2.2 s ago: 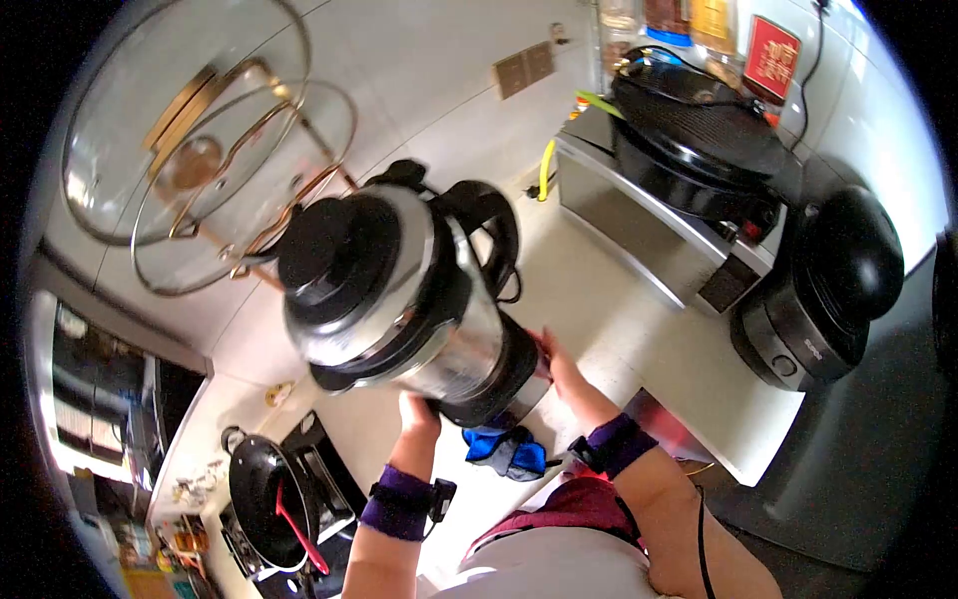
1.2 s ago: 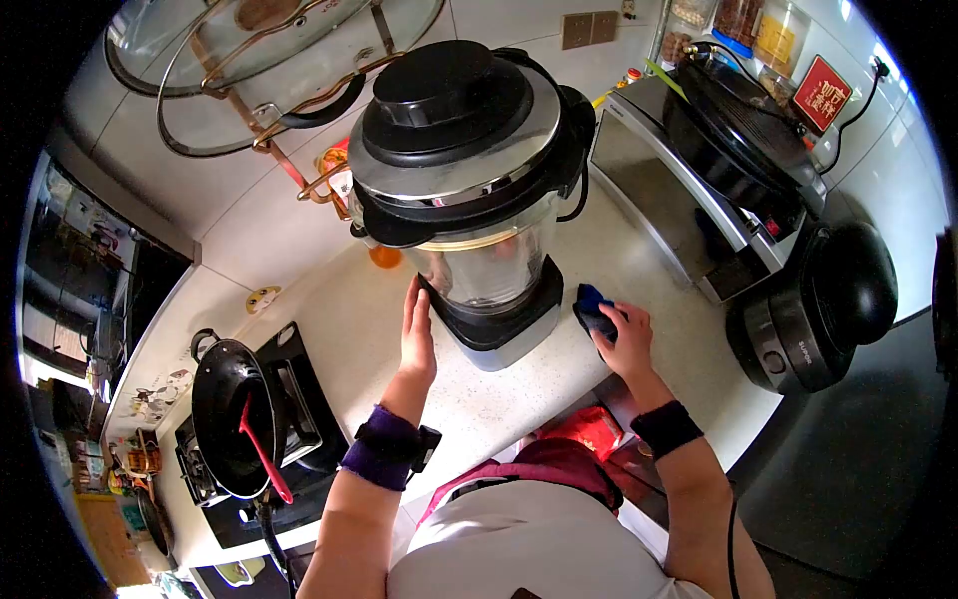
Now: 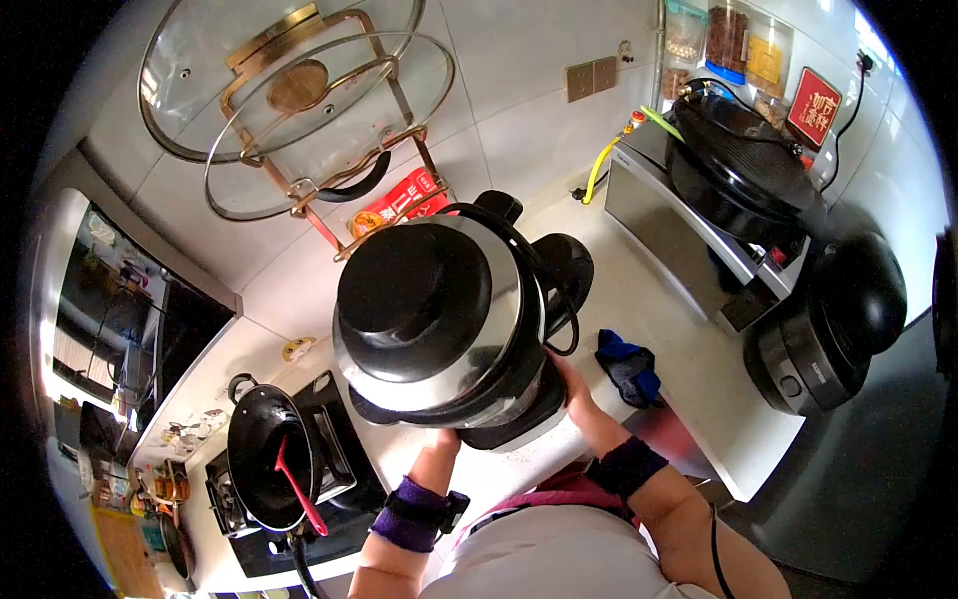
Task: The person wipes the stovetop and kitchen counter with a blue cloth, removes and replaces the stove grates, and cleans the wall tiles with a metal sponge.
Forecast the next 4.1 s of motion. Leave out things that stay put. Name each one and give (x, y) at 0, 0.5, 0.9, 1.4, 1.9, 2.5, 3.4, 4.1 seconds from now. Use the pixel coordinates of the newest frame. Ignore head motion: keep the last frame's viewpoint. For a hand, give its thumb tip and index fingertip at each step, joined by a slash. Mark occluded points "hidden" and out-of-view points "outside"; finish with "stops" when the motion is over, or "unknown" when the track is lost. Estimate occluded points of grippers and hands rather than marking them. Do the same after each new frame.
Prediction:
glass blender jug with black lid: (446, 319) (445, 321) (458, 301) (585, 158) (562, 203) (530, 203) (523, 214) (523, 214)
blue and black blender base with cord: (519, 415) (500, 392) stops
blue and dark grey cloth: (629, 368) (629, 368) (629, 368) (629, 368) (629, 368) (629, 368) (629, 368) (573, 418)
left hand: (436, 386)/(448, 371) (440, 432)/(388, 342) (445, 438)/(350, 311) (547, 245)/(496, 151) (536, 250)/(510, 192) (513, 240)/(492, 211) (484, 269)/(473, 244) (403, 495)/(399, 482)
right hand: (552, 352)/(532, 348) (571, 242)/(536, 240) (596, 197)/(561, 209) (719, 123)/(683, 130) (628, 180)/(623, 198) (582, 170)/(576, 183) (595, 307)/(595, 290) (571, 443)/(566, 432)

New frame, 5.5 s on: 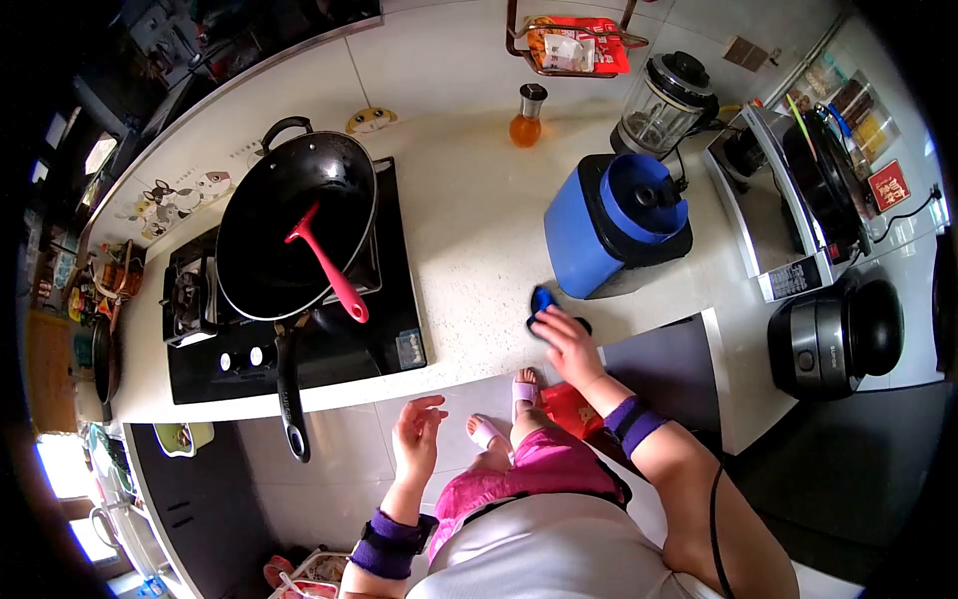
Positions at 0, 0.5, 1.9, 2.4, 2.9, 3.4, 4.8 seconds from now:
blue and black blender base with cord: (617, 225) (617, 225) (617, 218) (613, 224) (633, 295) outside (101, 405)
blue and dark grey cloth: (548, 311) (531, 336) (695, 254) stops
left hand: (434, 413)/(437, 403) (456, 389)/(462, 381) (572, 276)/(571, 208) (545, 215)/(558, 216) (536, 313)/(564, 278) outside/(301, 581) (95, 414)/(104, 400)
right hand: (548, 345)/(531, 329) (544, 363)/(531, 356) (716, 189)/(713, 197) (672, 208)/(650, 192) (721, 268)/(692, 224) (410, 598)/(377, 556) (99, 389)/(105, 373)

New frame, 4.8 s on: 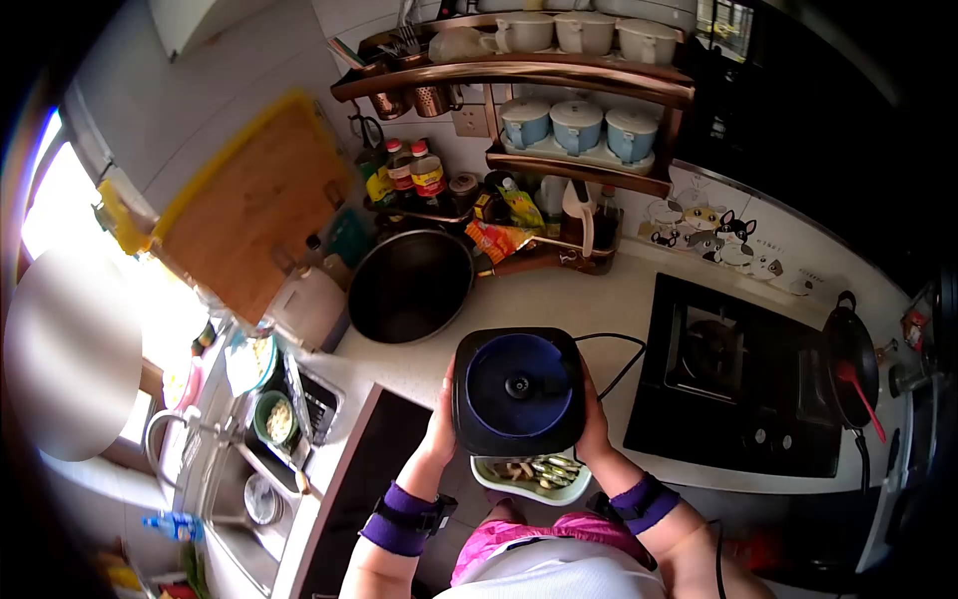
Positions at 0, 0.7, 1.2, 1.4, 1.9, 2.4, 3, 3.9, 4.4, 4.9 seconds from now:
blue and black blender base with cord: (518, 391) (519, 327) stops
frying pan with wooden handle: (412, 285) (412, 285) (412, 285) (412, 285) (412, 285) (403, 280) (383, 251) (761, 325) (752, 327) (741, 325)
left hand: (442, 381)/(464, 367) (464, 298)/(483, 293) (427, 357)/(440, 356) (413, 360)/(421, 359) (406, 338)/(417, 347) (421, 342)/(427, 335) (396, 380)/(395, 348) (702, 387)/(707, 379) (699, 367)/(700, 362) (688, 357)/(686, 357)
right hand: (590, 380)/(576, 354) (578, 332)/(576, 320) (628, 402)/(639, 434) (619, 312)/(639, 324) (522, 262)/(508, 255) (515, 260)/(508, 247) (572, 282)/(566, 259) (759, 489)/(771, 482) (747, 470)/(757, 465) (736, 464)/(749, 458)

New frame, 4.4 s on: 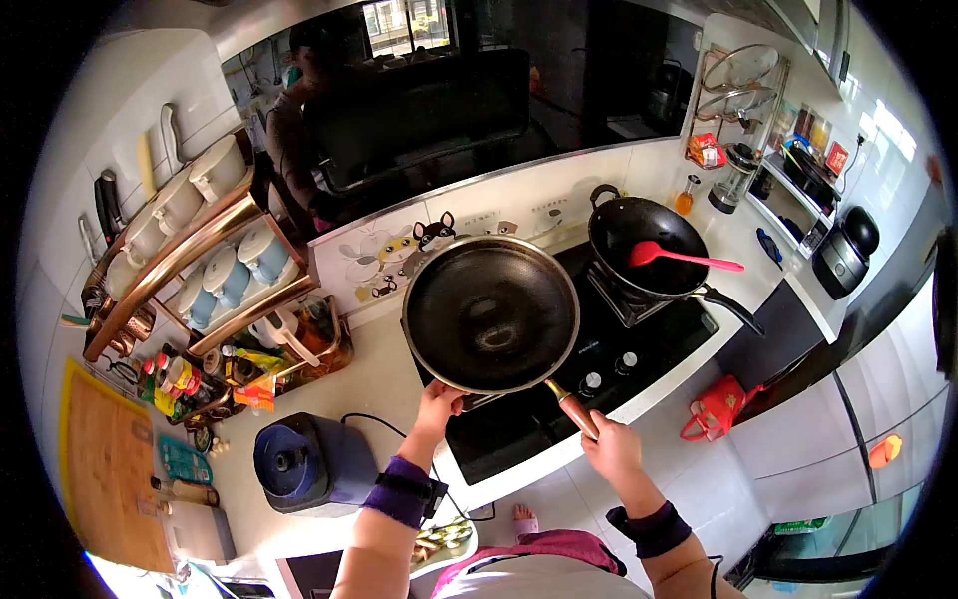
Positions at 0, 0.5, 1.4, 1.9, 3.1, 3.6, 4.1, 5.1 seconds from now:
blue and black blender base with cord: (311, 464) (311, 464) (311, 464) (311, 464) (311, 464) (307, 464) (259, 483) (260, 478)
left hand: (463, 388)/(462, 383) (451, 385)/(451, 386) (420, 516)/(420, 500) (449, 584)/(432, 550) (432, 552)/(432, 531) (259, 510)/(249, 493) (226, 528)/(223, 516) outside/(364, 553)
right hand: (585, 434)/(593, 422) (567, 438)/(578, 424) (458, 521)/(461, 507) (420, 514)/(422, 517) (434, 462)/(438, 460) (328, 433)/(339, 423) (265, 450)/(273, 435) (450, 512)/(439, 511)

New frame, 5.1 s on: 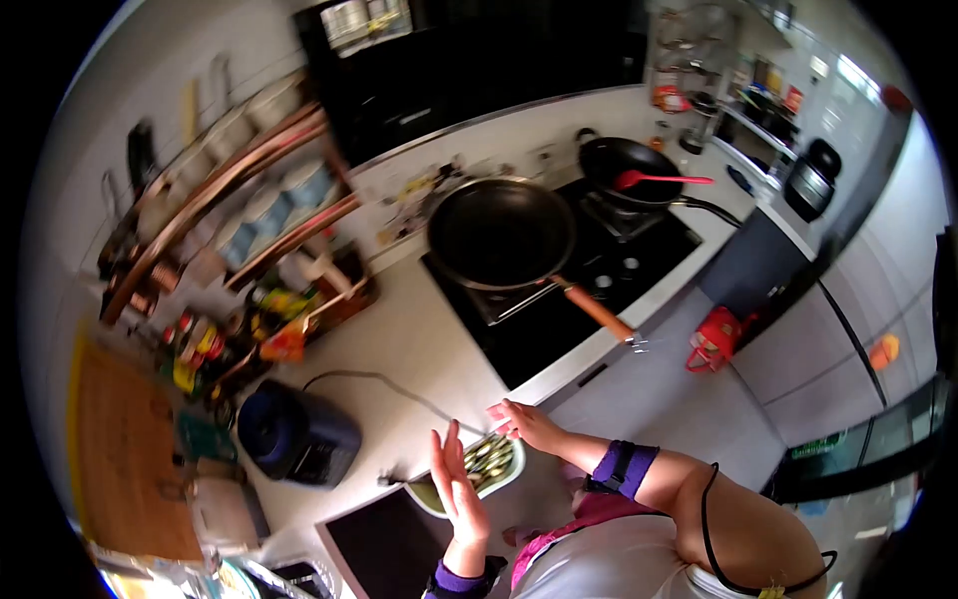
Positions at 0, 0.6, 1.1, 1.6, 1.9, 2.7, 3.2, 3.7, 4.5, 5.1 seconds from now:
glass blender jug with black lid: (698, 123) (698, 123) (698, 123) (698, 123) (698, 123) (695, 124) (716, 136) (677, 144) (648, 135) (648, 135)
blue and dark grey cloth: (739, 180) (739, 180) (739, 180) (739, 180) (739, 180) (739, 180) (739, 180) (739, 180) (739, 180) (725, 157)
left hand: (457, 481)/(435, 431) (798, 283)/(788, 263) (797, 226)/(787, 219) (770, 175)/(759, 167) (731, 144)/(719, 138) (717, 123)/(709, 118) (739, 146)/(730, 139) (719, 159)/(712, 151) (691, 155)/(683, 153) (729, 170)/(723, 165)
right hand: (504, 401)/(489, 411) (767, 310)/(756, 310) (769, 267)/(763, 266) (762, 207)/(761, 206) (738, 154)/(737, 152) (706, 124)/(705, 123) (730, 141)/(730, 143) (692, 146)/(692, 143) (694, 141)/(692, 130) (724, 159)/(724, 147)

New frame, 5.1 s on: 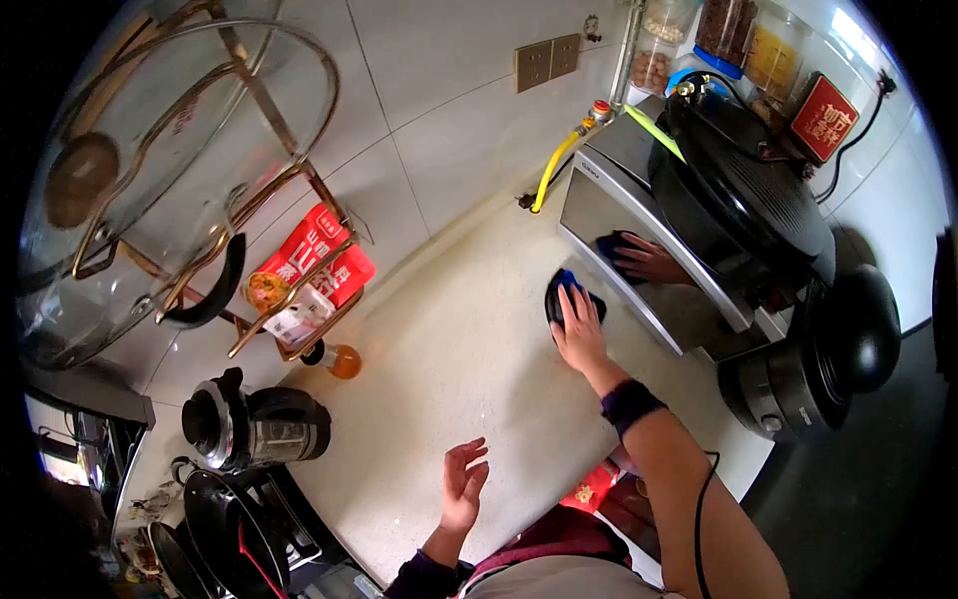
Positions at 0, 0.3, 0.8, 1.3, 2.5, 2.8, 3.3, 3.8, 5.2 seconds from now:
blue and dark grey cloth: (570, 299) (497, 246) (502, 230) (499, 238) (474, 203) (473, 206) (440, 220) (460, 216) (472, 441)
left hand: (485, 467)/(476, 447) (477, 459)/(467, 441) (461, 450)/(450, 432) (459, 455)/(450, 438) (462, 427)/(460, 416) (466, 410)/(467, 400) (473, 415)/(474, 407) (472, 400)/(471, 394) (471, 468)/(460, 439)
right hand: (555, 323)/(562, 287) (493, 269)/(482, 244) (493, 249)/(491, 222) (495, 253)/(490, 232) (475, 202)/(483, 187) (469, 207)/(478, 190) (443, 223)/(450, 205) (463, 215)/(473, 196) (491, 464)/(469, 441)

